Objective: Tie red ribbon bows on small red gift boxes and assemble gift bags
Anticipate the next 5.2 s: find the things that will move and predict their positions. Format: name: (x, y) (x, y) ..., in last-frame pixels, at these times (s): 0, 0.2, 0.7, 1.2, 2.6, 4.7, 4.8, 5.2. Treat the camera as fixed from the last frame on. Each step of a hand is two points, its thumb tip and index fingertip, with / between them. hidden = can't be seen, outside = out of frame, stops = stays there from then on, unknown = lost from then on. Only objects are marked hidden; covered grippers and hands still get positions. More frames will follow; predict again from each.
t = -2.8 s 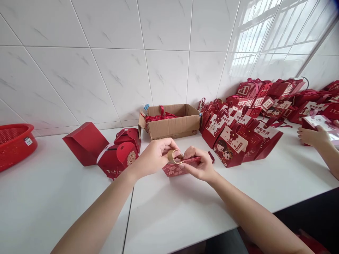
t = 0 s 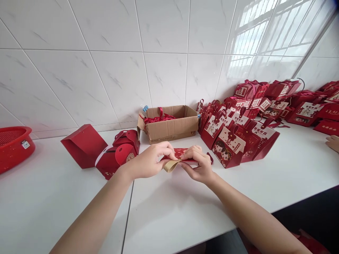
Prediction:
patterned red gift bag with gold handle: (180, 157) (180, 157) (179, 163) (176, 168) (278, 164) (264, 142) stops
plain red gift bag: (84, 145) (84, 145) (84, 145) (84, 145) (84, 145) hidden (105, 110) (183, 153)
left hand: (173, 161)/(176, 166) (175, 160)/(175, 166) (179, 157)/(181, 154) (181, 151)/(170, 155) (177, 163)/(178, 160) unknown
right hand: (180, 162)/(183, 163) (179, 162)/(183, 162) (180, 155)/(183, 155) (175, 160)/(178, 153) (278, 156)/(304, 159) (186, 161)/(183, 153) (186, 159)/(184, 152) (197, 148)/(197, 140)

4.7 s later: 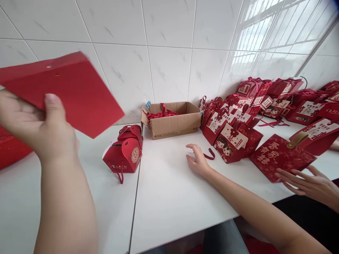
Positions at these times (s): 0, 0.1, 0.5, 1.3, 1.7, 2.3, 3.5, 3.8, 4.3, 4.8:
plain red gift bag: hidden (114, 103) (187, 148) (188, 152) (189, 152) (189, 154) (203, 175) stops
red ribbon strip: (211, 155) (211, 155) hidden hidden hidden (208, 156) (187, 149) (185, 151) stops
right hand: (189, 156)/(186, 148) (189, 153)/(187, 147) (201, 142)/(200, 136) (200, 146)/(201, 135) (201, 143)/(199, 142) (209, 153)/(209, 150) (189, 150)/(189, 148) (186, 151)/(187, 149) (189, 150)/(183, 147) (188, 153)/(188, 152)

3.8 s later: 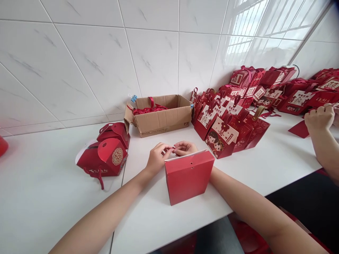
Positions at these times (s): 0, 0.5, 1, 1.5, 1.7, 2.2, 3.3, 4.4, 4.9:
plain red gift bag: (189, 177) (189, 177) (189, 177) (189, 177) (189, 177) (189, 177) (177, 157) (185, 168) (183, 168)
red ribbon strip: (174, 149) (174, 150) (173, 152) (173, 154) (172, 153) (177, 147) (194, 163) (178, 170) (184, 160)
left hand: (174, 149)/(174, 150) (175, 150)/(174, 151) (174, 149)/(173, 152) (174, 150)/(172, 154) (175, 150)/(172, 153) (165, 136)/(167, 139) (170, 148)/(174, 135) (176, 156)/(179, 165) (176, 156)/(181, 162)
right hand: (174, 150)/(175, 147) (176, 149)/(171, 145) (175, 152)/(176, 151) (175, 152)/(176, 152) (175, 151)/(175, 152) (183, 143)/(186, 142) (200, 155)/(202, 154) (185, 158)/(189, 152) (188, 158)/(186, 159)

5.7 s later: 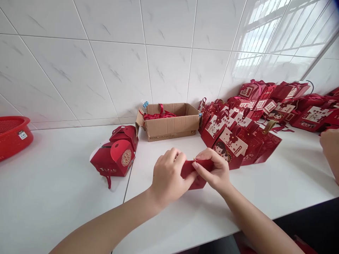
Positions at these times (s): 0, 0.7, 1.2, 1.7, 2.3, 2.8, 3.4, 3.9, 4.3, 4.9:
plain red gift bag: (195, 174) (184, 184) (184, 186) (184, 186) (184, 187) (184, 189) (184, 189) (185, 189) (185, 188) (189, 184)
red ribbon strip: (190, 166) (174, 166) (173, 165) (174, 164) (184, 176) (190, 168) (186, 170) (187, 172) (187, 170) (188, 177)
left hand: (193, 167)/(184, 168) (175, 166)/(176, 159) (160, 158)/(158, 162) (154, 152)/(163, 156) (180, 166)/(187, 167) (191, 167)/(194, 170) (190, 170)/(191, 177) (189, 172)/(198, 172) (187, 175)/(190, 172) (185, 172)/(195, 173)
right hand: (195, 164)/(198, 164) (194, 175)/(198, 174) (195, 176)/(198, 175) (195, 175)/(198, 173) (195, 176)/(198, 175) (194, 178)/(197, 176) (193, 178)/(196, 174) (194, 177)/(195, 166) (192, 172)/(192, 166) (194, 176)/(193, 171)

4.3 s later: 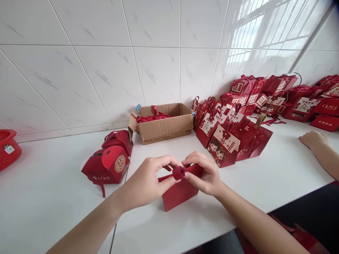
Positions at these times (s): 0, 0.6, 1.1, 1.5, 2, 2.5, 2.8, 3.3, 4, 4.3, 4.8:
plain red gift bag: (180, 190) (184, 185) (186, 185) (186, 182) (186, 181) (186, 180) (185, 180) (185, 179) (185, 179) (186, 178) (186, 174)
red ribbon strip: (179, 172) (181, 180) (182, 176) (180, 170) (180, 164) (179, 160) (178, 157) (178, 158) (178, 157) (178, 157) (179, 154)
left hand: (179, 177)/(183, 174) (178, 174)/(187, 175) (178, 171)/(189, 172) (176, 168)/(187, 167) (180, 166)/(183, 157) (180, 164)/(175, 148) (178, 166)/(174, 161) (179, 167)/(175, 161) (179, 167)/(174, 161) (180, 167)/(175, 161) (185, 172)/(180, 159)
right hand: (184, 174)/(183, 168) (187, 177)/(185, 172) (186, 173)/(184, 172) (185, 169)/(186, 167) (185, 167)/(184, 164) (186, 164)/(185, 163) (186, 164)/(188, 162) (184, 164)/(187, 162) (185, 164)/(187, 162) (185, 163)/(187, 161) (186, 158)/(188, 158)

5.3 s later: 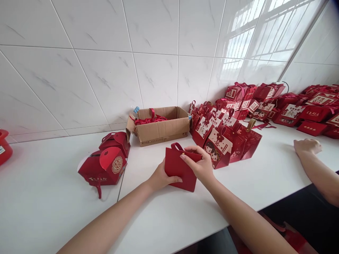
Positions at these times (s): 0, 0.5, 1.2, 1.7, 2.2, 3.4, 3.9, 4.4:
plain red gift bag: (182, 169) (182, 167) (183, 168) (184, 166) (215, 178) (272, 160) (274, 162) (259, 161)
red ribbon strip: (177, 147) (179, 145) (186, 144) (186, 144) (224, 155) (285, 138) (286, 140) (279, 143)
left hand: (182, 179)/(179, 158) (183, 178)/(178, 156) (183, 179)/(178, 157) (183, 178)/(179, 157) (187, 194)/(185, 172) (187, 194)/(186, 170) (70, 133)/(62, 143) (82, 137)/(74, 142)
right hand: (182, 155)/(185, 151) (180, 154)/(181, 149) (183, 156)/(188, 151) (184, 172)/(187, 158) (216, 190)/(218, 175) (261, 168)/(283, 168) (259, 167)/(283, 163) (243, 154)/(290, 141)

